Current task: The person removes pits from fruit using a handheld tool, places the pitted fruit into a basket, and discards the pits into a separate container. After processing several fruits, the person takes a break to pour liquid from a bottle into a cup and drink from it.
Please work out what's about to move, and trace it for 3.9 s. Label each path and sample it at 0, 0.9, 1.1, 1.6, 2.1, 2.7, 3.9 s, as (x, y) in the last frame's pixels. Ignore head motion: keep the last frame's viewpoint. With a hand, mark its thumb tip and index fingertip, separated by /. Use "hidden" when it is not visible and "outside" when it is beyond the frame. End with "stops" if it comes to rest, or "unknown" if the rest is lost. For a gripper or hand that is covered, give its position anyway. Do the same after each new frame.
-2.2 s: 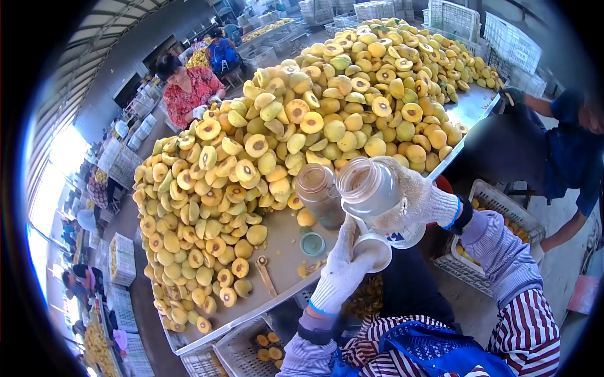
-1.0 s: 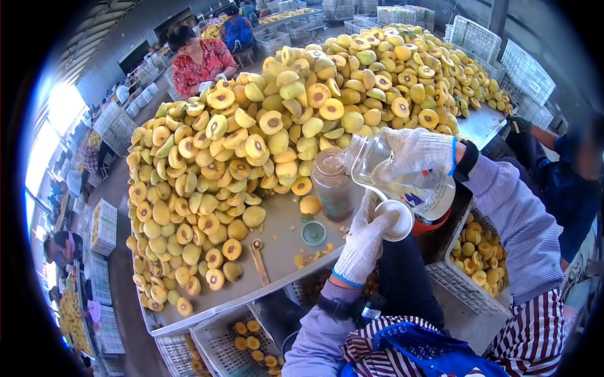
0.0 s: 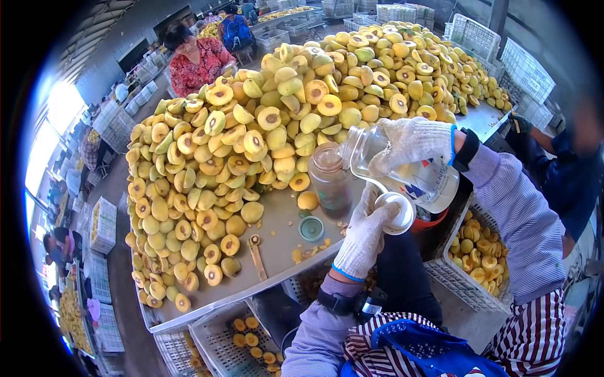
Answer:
clear plastic water bottle: (403, 168) (399, 167) (399, 168) (400, 168) (397, 167) (435, 176) (443, 213)
white tethered bottle cap: (394, 213) (391, 213) (391, 214) (393, 214) (388, 213) (365, 205) (464, 184)
left hand: (397, 205)/(387, 179) (394, 204)/(386, 179) (395, 205)/(385, 179) (394, 204)/(388, 182) (385, 203)/(377, 177) (321, 212)/(320, 182) (411, 214)/(405, 172)
right hand: (376, 170)/(392, 143) (374, 166)/(386, 145) (376, 166)/(388, 146) (379, 169)/(381, 150) (374, 170)/(380, 133) (409, 190)/(411, 138) (408, 253)/(413, 188)

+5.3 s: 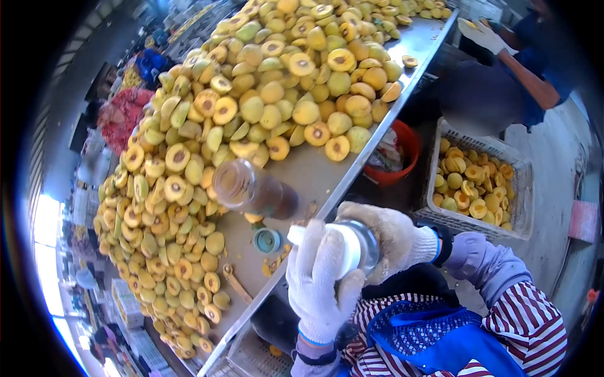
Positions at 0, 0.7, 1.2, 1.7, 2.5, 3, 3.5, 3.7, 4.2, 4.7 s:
clear plastic water bottle: (359, 245) (390, 184) (415, 38) (392, 21) (395, 27) stops
white tethered bottle cap: (338, 250) (380, 152) (415, 6) outside (394, 9) stops
brownish translucent drinking cup: (253, 190) (253, 190) (253, 190) (253, 190) (253, 190) (251, 189) (253, 187) (248, 199) (229, 342) outside
left hand: (361, 269)/(332, 235) (365, 227)/(315, 183) (357, 193)/(339, 172) (358, 188)/(340, 165) (356, 187)/(336, 168) (309, 237)/(300, 225) (280, 206)/(240, 200) (282, 218)/(240, 210) (271, 326)/(209, 308) (256, 368)/(199, 348)
right hand: (358, 279)/(339, 224) (378, 205)/(391, 142) (404, 32)/(428, 22) (380, 16)/(400, 8) (355, 82)/(356, 54) (269, 212)/(265, 158) (257, 219)/(252, 160) (254, 244)/(232, 167) outside/(129, 352) unknown

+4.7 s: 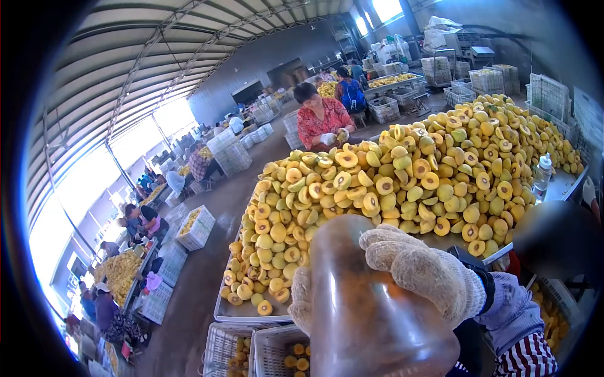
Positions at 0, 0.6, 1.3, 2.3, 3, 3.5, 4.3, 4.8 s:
brownish translucent drinking cup: (373, 302) (343, 297) (351, 278) (353, 272) (354, 274) (347, 274) (355, 313) (319, 285)
left hand: (393, 316)/(354, 287) (381, 318)/(342, 288) (381, 310)/(343, 281) (382, 305)/(345, 277) (382, 306)/(345, 278) (381, 307)/(344, 279) (372, 305)/(343, 285) (350, 307)/(322, 291)
right hand: (390, 312)/(384, 259) (372, 290)/(328, 266) (384, 292)/(329, 239) (392, 321)/(335, 232) (392, 330)/(331, 218) (377, 362)/(313, 242) (355, 322)/(342, 250) (329, 314)/(331, 261)

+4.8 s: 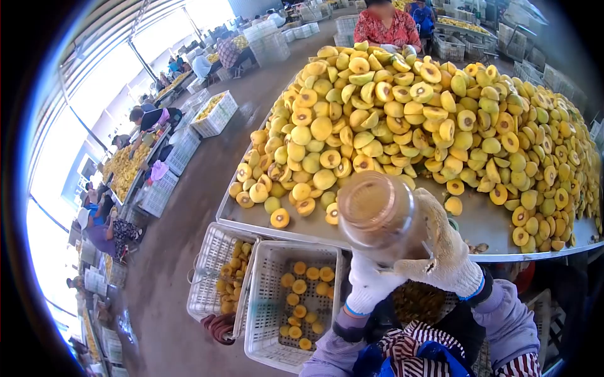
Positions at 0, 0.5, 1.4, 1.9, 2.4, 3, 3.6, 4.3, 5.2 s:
brownish translucent drinking cup: (382, 219) (372, 220) (379, 211) (241, 195) (233, 200) stops
teal cup lid: hidden (448, 229) (448, 229) (448, 229) (447, 228) (448, 226) (440, 219) (209, 176) (213, 183)
left hand: (413, 262)/(384, 228) (397, 254)/(374, 217) (382, 220)/(384, 216) (213, 175)/(215, 172) (215, 191)/(216, 189) (231, 211)/(214, 200) (416, 250)/(414, 217) (220, 176)/(201, 160) (404, 234)/(391, 210)
right hand: (396, 271)/(422, 194) (379, 255)/(402, 193) (390, 248)/(413, 206) (446, 247)/(456, 228) (442, 242)/(452, 221) (452, 235)/(461, 221) (439, 227)/(438, 225) (442, 260)/(437, 256) (423, 271)/(420, 262)

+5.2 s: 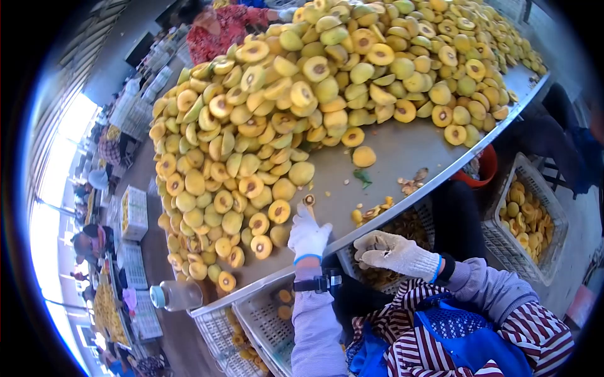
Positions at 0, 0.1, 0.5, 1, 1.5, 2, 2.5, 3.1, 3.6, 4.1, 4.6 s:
wooden-handled pitting tool: (311, 209) (325, 202) (390, 217) (421, 177) (421, 179) (421, 178) (423, 179) (426, 181) (421, 177) (419, 182) (420, 192)
left hand: (329, 224)/(302, 210) (333, 217)/(311, 201) (384, 236)/(373, 212) (273, 189)/(251, 189) (237, 223)/(217, 224) (315, 219)/(295, 203) (293, 117)/(289, 112) (242, 125)/(238, 93) (233, 251)/(216, 246) (280, 249)/(260, 240) (282, 237)/(264, 232)
right hand: (365, 258)/(358, 247) (373, 251)/(364, 241) (400, 212)/(392, 210) (410, 171)/(409, 176) (410, 172)/(409, 178) (410, 172)/(411, 180) (410, 165)/(413, 178) (413, 171)/(414, 179) (411, 173)/(411, 179) (413, 176)/(412, 182) (414, 193)/(409, 193)

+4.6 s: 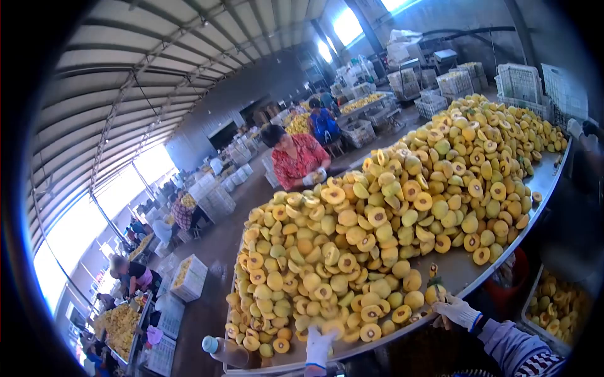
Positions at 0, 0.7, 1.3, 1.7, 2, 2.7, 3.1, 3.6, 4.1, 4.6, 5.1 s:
wooden-handled pitting tool: (443, 304) (411, 345) (418, 351) (427, 348) (431, 348) (438, 354) (418, 356) (405, 351) (411, 347) (416, 349) (423, 350)
yellow peach half: (331, 329) (394, 339) (409, 337) (416, 334) (421, 331) (364, 350) hidden hidden hidden hidden hidden
yellow peach half: hidden (361, 330) (361, 330) (361, 330) (361, 330) (361, 330) (349, 331) (375, 341) (393, 345) (397, 345) (409, 340)
left hand: (336, 331)/(322, 326) (373, 337)/(383, 323) (396, 331)/(402, 322) (408, 332)/(411, 319) (415, 329)/(419, 316) (357, 341)/(356, 334) (354, 330)/(339, 332) (373, 335)/(373, 323) (379, 338)/(385, 325) (384, 336)/(391, 321) (409, 335)/(409, 321)
right hand: (435, 305)/(434, 306) (407, 356)/(415, 345) (411, 361)/(410, 358) (421, 360)/(422, 367) (428, 359)/(430, 370) (433, 365)/(434, 370) (417, 365)/(419, 365) (401, 362)/(406, 354) (407, 357)/(415, 349) (409, 359)/(414, 353) (416, 361)/(416, 370)

